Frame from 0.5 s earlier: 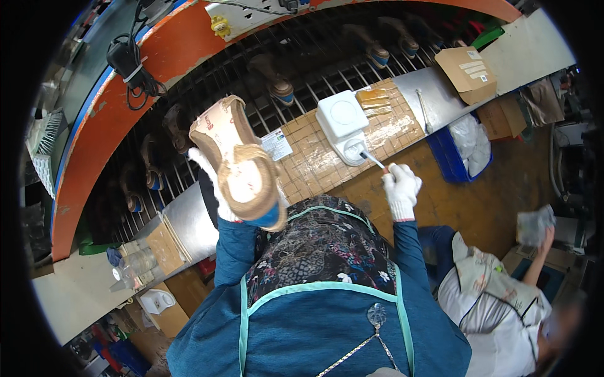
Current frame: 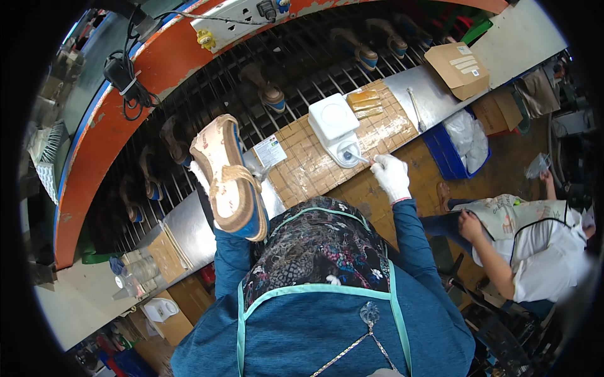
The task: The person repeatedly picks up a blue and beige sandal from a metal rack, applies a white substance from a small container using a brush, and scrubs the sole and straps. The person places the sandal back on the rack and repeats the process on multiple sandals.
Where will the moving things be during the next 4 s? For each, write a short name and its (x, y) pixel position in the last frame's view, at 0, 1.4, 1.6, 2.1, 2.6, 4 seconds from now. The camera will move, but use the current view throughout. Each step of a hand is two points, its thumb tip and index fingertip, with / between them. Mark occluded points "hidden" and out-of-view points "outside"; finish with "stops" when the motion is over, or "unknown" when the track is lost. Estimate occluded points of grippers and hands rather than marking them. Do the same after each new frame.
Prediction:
blue and beige sandal: (228, 177) (285, 149) (286, 152) (285, 148) (274, 141) (259, 143)
small white-handled brush: (361, 159) (288, 98) (299, 107) (307, 138) (308, 169) (299, 198)
left hand: (219, 174)/(236, 151) (259, 130)/(277, 123) (260, 126)/(279, 122) (251, 120)/(269, 112) (235, 116)/(253, 106) (216, 119)/(248, 106)
right hand: (373, 165)/(374, 164) (324, 104)/(325, 91) (328, 114)/(328, 101) (331, 146)/(332, 133) (331, 173)/(331, 161) (320, 190)/(318, 181)

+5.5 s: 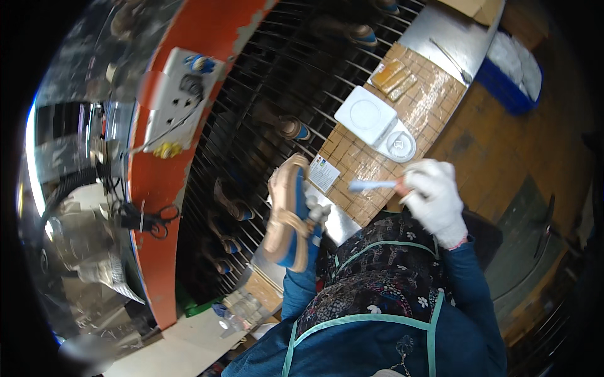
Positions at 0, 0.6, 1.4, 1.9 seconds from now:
blue and beige sandal: (291, 213) (253, 169) hidden hidden
small white-handled brush: (376, 185) (415, 155) (403, 172) (403, 172)
dark smartphone: hidden hidden (152, 20) outside
left hand: (288, 201)/(301, 186) (249, 173)/(252, 163) (254, 177)/(256, 164) (264, 163)/(294, 145)
right hand: (405, 191)/(407, 189) (418, 163)/(421, 151) (164, 19)/outside unknown

